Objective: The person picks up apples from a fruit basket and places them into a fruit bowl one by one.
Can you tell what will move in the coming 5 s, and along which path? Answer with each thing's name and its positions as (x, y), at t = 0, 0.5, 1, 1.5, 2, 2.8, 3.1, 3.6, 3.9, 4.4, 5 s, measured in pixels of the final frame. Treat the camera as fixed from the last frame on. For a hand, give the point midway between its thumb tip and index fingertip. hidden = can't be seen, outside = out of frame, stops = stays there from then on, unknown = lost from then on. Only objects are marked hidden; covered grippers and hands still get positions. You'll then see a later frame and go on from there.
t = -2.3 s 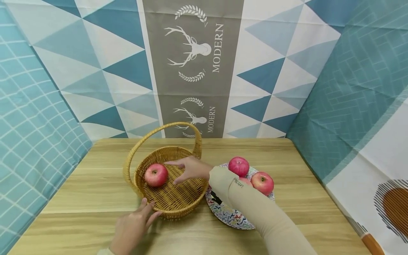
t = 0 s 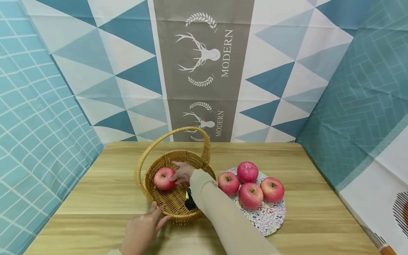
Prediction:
red apple: (164, 179) (164, 179) (164, 178) (167, 177) (167, 175) (167, 178) (163, 178) (166, 177) (165, 175) (166, 182) (180, 185)
right hand: (166, 172) (161, 176) (158, 178) (162, 177) (162, 173) (162, 176) (158, 178) (160, 179) (160, 179) (161, 184) (175, 187)

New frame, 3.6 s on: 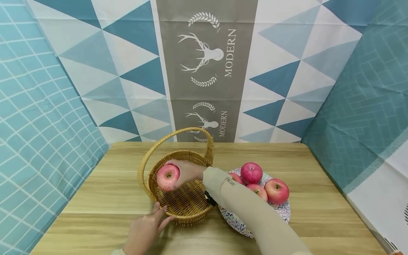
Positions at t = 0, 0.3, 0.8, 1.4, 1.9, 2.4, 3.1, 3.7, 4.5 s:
red apple: (168, 177) (168, 176) (168, 182) (182, 185) (194, 190) (216, 190) (245, 211) (266, 216) (273, 218)
right hand: (163, 179) (163, 180) (164, 184) (178, 188) (190, 193) (211, 196) (240, 214) (262, 217) (269, 219)

